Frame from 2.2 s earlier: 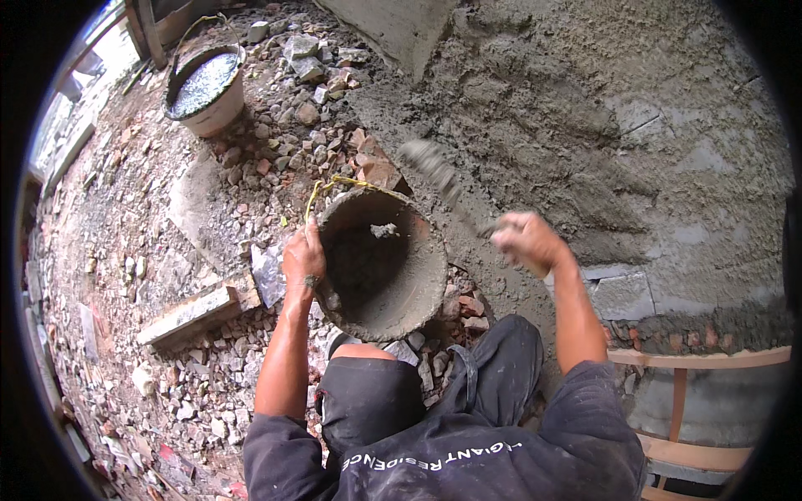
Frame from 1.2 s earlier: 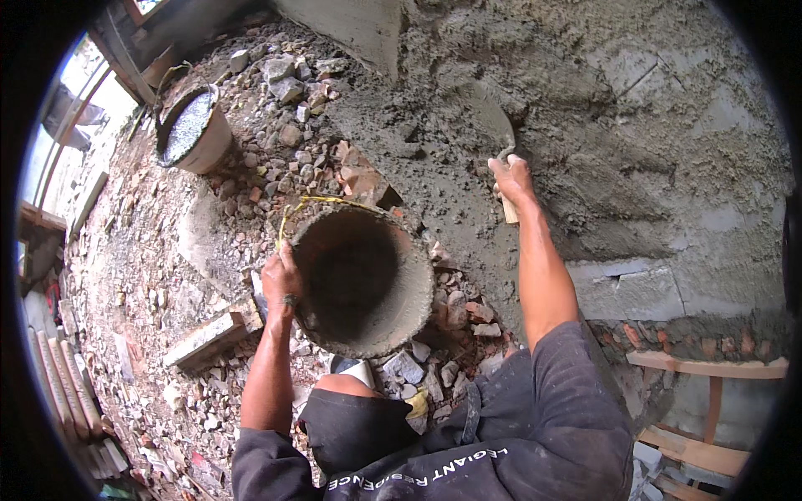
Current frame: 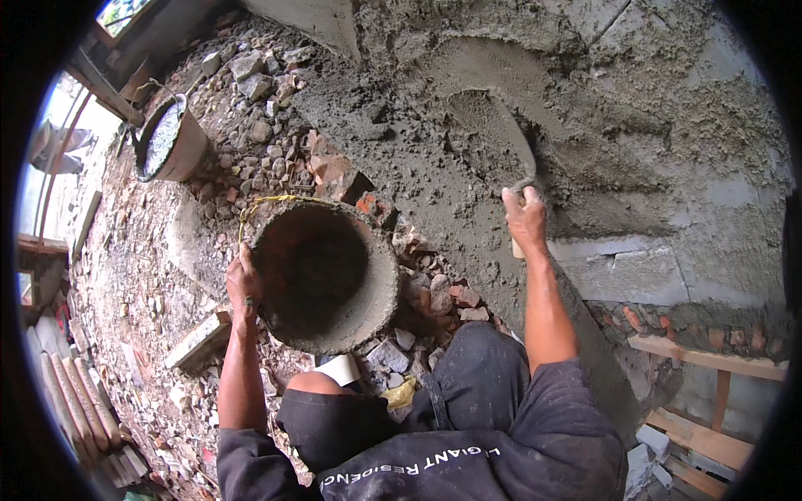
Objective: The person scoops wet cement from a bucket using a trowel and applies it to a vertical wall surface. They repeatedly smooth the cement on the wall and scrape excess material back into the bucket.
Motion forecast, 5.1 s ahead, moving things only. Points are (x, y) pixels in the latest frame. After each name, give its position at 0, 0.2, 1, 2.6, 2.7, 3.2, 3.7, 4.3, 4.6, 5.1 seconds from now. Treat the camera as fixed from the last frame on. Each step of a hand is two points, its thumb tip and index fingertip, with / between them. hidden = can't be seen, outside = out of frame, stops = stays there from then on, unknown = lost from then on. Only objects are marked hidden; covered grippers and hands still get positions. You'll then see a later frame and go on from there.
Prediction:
wooden-handled steel trowel: (519, 157) (567, 175) (619, 220) (322, 236) (258, 248) (438, 62) (340, 265) (276, 217) (317, 67) (425, 63)
left hand: (241, 246)/(249, 267) (242, 248)/(250, 270) (243, 241)/(250, 262) (261, 267)/(277, 271) (259, 275)/(274, 280) (270, 266)/(283, 275) (269, 259)/(282, 268) (267, 267)/(282, 275) (281, 268)/(291, 275) (276, 291)/(286, 304)
right hand: (506, 191)/(513, 197) (555, 216)/(557, 225) (601, 260)/(603, 258) (370, 269)/(381, 244) (304, 261)/(309, 235) (481, 97)/(502, 88) (365, 271)/(371, 266) (322, 234)/(335, 213) (338, 70)/(351, 75) (421, 105)/(454, 112)

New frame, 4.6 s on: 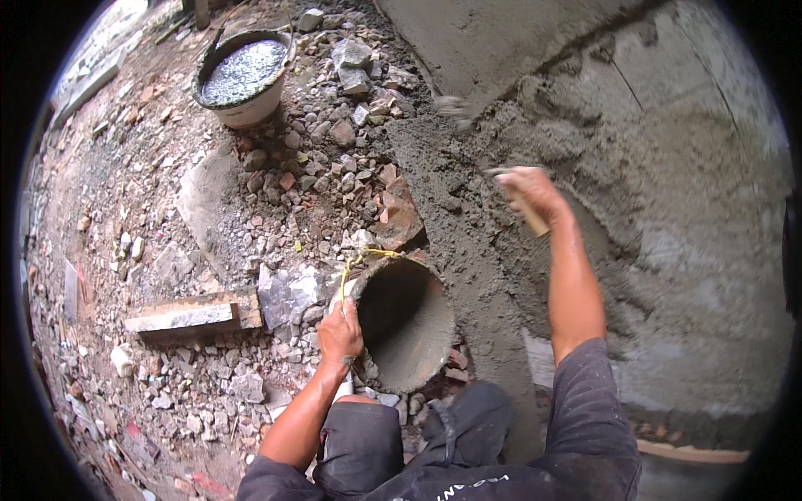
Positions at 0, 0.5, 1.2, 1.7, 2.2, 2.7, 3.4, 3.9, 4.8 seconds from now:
cement bucket with yellow handle: (399, 323) (390, 324) (304, 340) (299, 347) (287, 359) (291, 354) (329, 284) (340, 254) (341, 259)
wooden-handled steel trowel: (482, 157) (549, 211) (503, 131) (586, 169) (531, 173) (533, 235) (404, 276) (357, 311) (363, 265)
left hand: (349, 301)/(347, 307) (341, 323)/(333, 333) (243, 342)/(235, 356) (240, 352)/(228, 364) (228, 362)/(221, 373) (230, 357)/(225, 371) (262, 264)/(248, 283) (297, 223)/(282, 235) (289, 226)/(275, 243)
right hand: (503, 179)/(502, 184) (545, 248)/(551, 256) (495, 151)/(496, 162) (574, 202)/(569, 211) (530, 205)/(530, 215) (535, 266)/(539, 275) (452, 307)/(452, 300) (407, 328)/(407, 325) (405, 298)/(406, 285)

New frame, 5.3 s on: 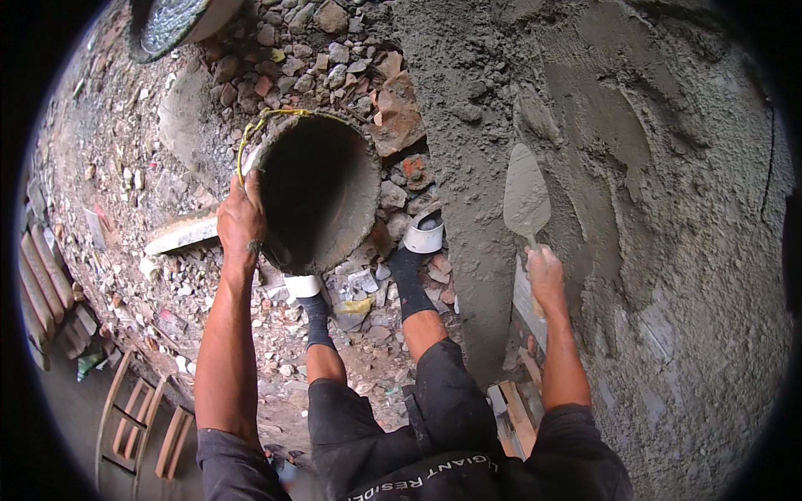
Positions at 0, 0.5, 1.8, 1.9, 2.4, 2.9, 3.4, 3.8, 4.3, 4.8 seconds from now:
cement bucket with yellow handle: (313, 192) (308, 194) (310, 193) (303, 192) (294, 191) (305, 188) (309, 187) (311, 185) (310, 187) (304, 186)
wooden-handled steel trowel: (526, 204) (539, 132) (328, 212) (313, 230) (388, 160) (510, 107) (565, 63) (444, 146) (310, 230) (497, 199)
left hand: (251, 175)/(245, 180) (242, 174)/(236, 177) (260, 167)/(251, 176) (250, 171)/(243, 180) (226, 172)/(226, 181) (243, 170)/(238, 178) (247, 166)/(242, 174) (247, 163)/(242, 171) (247, 162)/(242, 168) (236, 157)/(234, 165)
right hand: (528, 246)/(533, 244) (520, 166)/(528, 171) (352, 237)/(355, 232) (347, 262)/(355, 253) (427, 202)/(428, 192) (490, 142)/(505, 140) (544, 102)/(543, 107) (460, 199)/(473, 191) (335, 263)/(342, 251) (494, 256)/(486, 254)

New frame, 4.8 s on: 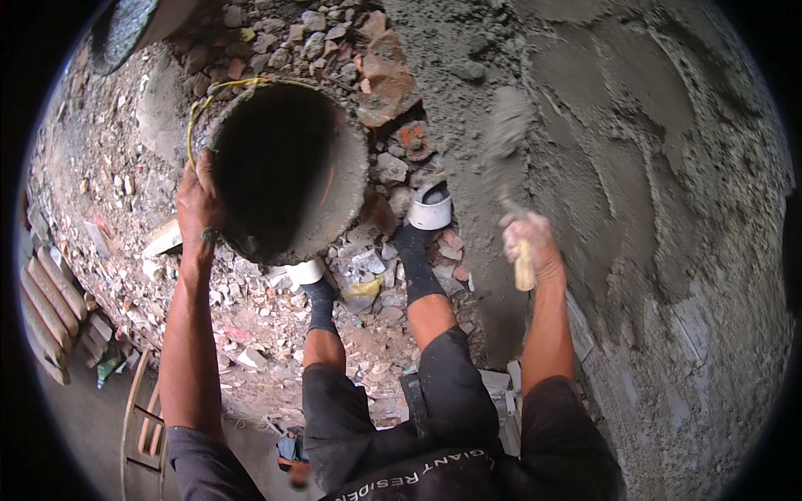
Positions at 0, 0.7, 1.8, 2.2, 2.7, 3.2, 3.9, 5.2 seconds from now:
cement bucket with yellow handle: (284, 172) (287, 174) (287, 175) (276, 182) (271, 192) (276, 210) outside (251, 424)
wooden-handled steel trowel: (508, 169) (565, 149) (417, 177) (277, 209) (332, 180) (317, 228) (338, 394) (693, 351)
left hand: (204, 153)/(208, 160) (207, 155)/(207, 163) (218, 156)/(216, 161) (209, 173)/(215, 174) (228, 185)/(229, 184) (225, 215)/(228, 213) outside/(223, 493) (193, 450)/(212, 444)
right hand: (507, 235)/(498, 232) (542, 188)/(553, 189) (438, 237)/(444, 226) (299, 243)/(301, 235) (348, 212)/(360, 209) (340, 271)/(351, 255) (365, 415)/(371, 405) (642, 422)/(640, 382)

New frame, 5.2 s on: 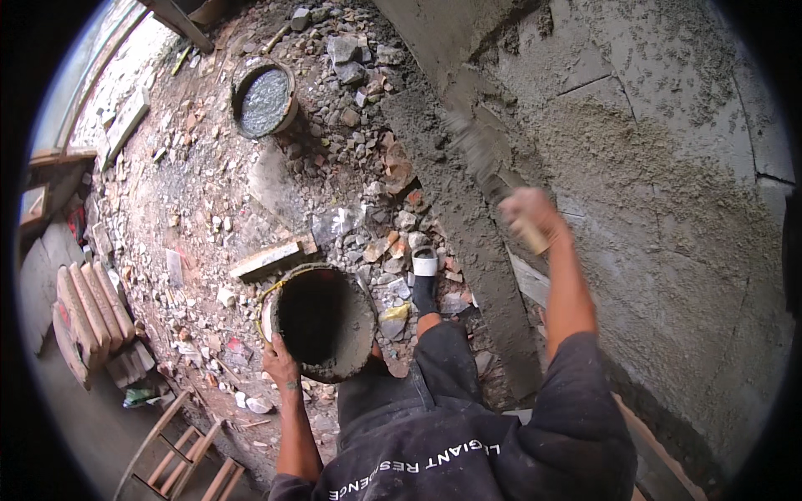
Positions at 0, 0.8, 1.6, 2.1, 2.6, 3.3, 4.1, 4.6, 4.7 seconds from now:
cement bucket with yellow handle: (320, 322) (345, 312) (332, 339) (312, 365) (301, 326) (347, 336) (356, 347) (357, 347) (365, 340)
wooden-handled steel trowel: (491, 175) (359, 273) (380, 263) (327, 346) (345, 331) (534, 296) (373, 313) (394, 282) (391, 303)
left hand: (270, 338)/(281, 351) (258, 300)/(276, 315) (296, 317)/(292, 330) (232, 363)/(252, 357) (235, 338)/(251, 344) (281, 331)/(289, 336) (265, 323)/(281, 339) (296, 331)/(304, 339) (302, 327)/(308, 333)
right hand: (500, 213)/(500, 210) (381, 304)/(385, 292) (400, 271)/(401, 260) (351, 365)/(351, 346) (406, 356)/(409, 327) (533, 338)/(535, 331) (402, 340)/(402, 326) (415, 324)/(418, 314) (408, 328)/(412, 321)

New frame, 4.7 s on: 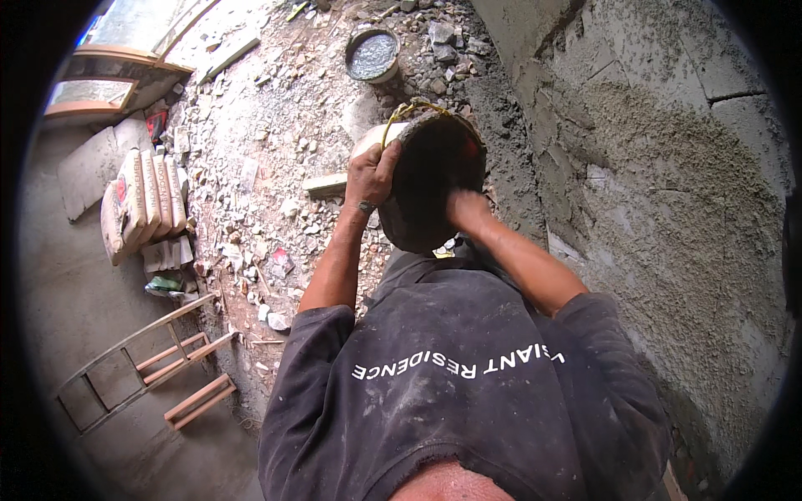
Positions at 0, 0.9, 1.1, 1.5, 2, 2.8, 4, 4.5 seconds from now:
cement bucket with yellow handle: (424, 179) (389, 168) (367, 156) (339, 214) (322, 236) (277, 99) (303, 96) (303, 96)
wooden-handled steel trowel: (444, 190) (401, 221) (380, 189) (406, 183) (683, 221) hidden (507, 351) (511, 357)
left hand: (389, 148)/(387, 164) (321, 158)/(337, 167) (301, 177)/(305, 171) (291, 224)/(303, 234) (280, 249)/(288, 262) (222, 96)/(236, 100) (329, 205)/(330, 209) (329, 215)/(323, 217)
right hand: (451, 213)/(455, 212) (414, 232)/(415, 223) (414, 233)/(425, 219) (455, 218)/(454, 204) (673, 262)/(669, 257) (528, 290)/(529, 294) (490, 355)/(497, 360) (505, 354)/(511, 354)

